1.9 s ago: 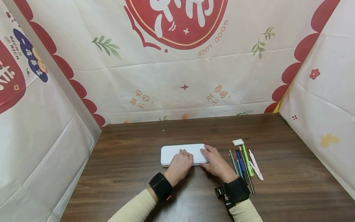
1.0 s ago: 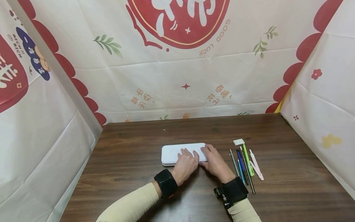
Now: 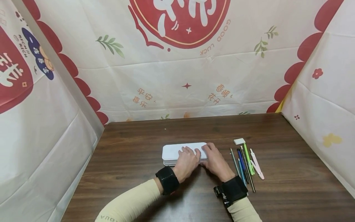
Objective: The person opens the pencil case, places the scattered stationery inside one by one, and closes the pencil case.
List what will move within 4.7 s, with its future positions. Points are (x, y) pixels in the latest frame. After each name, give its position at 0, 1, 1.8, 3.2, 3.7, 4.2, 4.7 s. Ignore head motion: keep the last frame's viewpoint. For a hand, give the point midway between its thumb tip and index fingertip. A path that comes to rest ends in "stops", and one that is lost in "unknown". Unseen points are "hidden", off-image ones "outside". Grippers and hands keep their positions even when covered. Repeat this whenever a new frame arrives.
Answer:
white pencil case: (185, 152) (186, 153) (187, 152) (186, 149) (186, 147) (186, 145) (185, 144)
left hand: (200, 155) (193, 151) (192, 146) (189, 138) (188, 134) (186, 131) (187, 127)
right hand: (208, 155) (214, 153) (203, 156) (201, 163) stops

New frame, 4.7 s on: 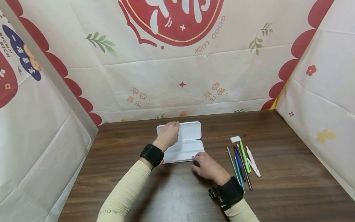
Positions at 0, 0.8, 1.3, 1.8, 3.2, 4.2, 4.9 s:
left hand: (183, 126) (184, 128) (179, 128) (167, 131) (164, 148) stops
right hand: (198, 163) (198, 163) (197, 163) (197, 162) (197, 161) (197, 162) (202, 157)

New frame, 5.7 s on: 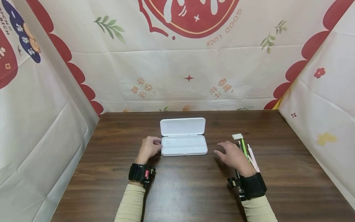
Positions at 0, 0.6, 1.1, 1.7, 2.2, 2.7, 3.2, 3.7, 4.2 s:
thin teal-green pencil: (238, 157) (238, 157) (238, 157) (238, 157) (238, 157) (235, 158) (234, 156) (232, 155) (230, 150)
right hand: (222, 148) (236, 147) (236, 150) (236, 152) (236, 155) (237, 158) (239, 159) (238, 158) (235, 155)

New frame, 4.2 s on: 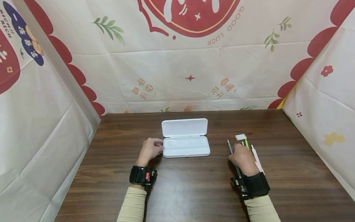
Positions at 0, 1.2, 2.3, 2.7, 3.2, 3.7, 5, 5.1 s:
thin teal-green pencil: (233, 155) (225, 147) (208, 140) (204, 140) (197, 139) (190, 140) (181, 143) (181, 143)
right hand: (238, 157) (230, 147) (214, 142) (209, 140) (202, 141) (196, 141) (187, 143) (187, 143)

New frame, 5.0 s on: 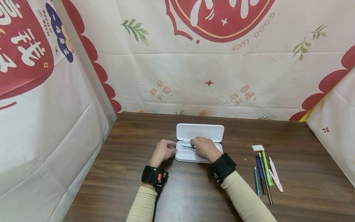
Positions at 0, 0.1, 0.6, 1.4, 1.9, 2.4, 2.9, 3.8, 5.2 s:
right hand: (201, 148) (201, 149) (202, 151) (202, 151) (202, 151) (203, 150) (204, 149) (209, 149) (232, 149)

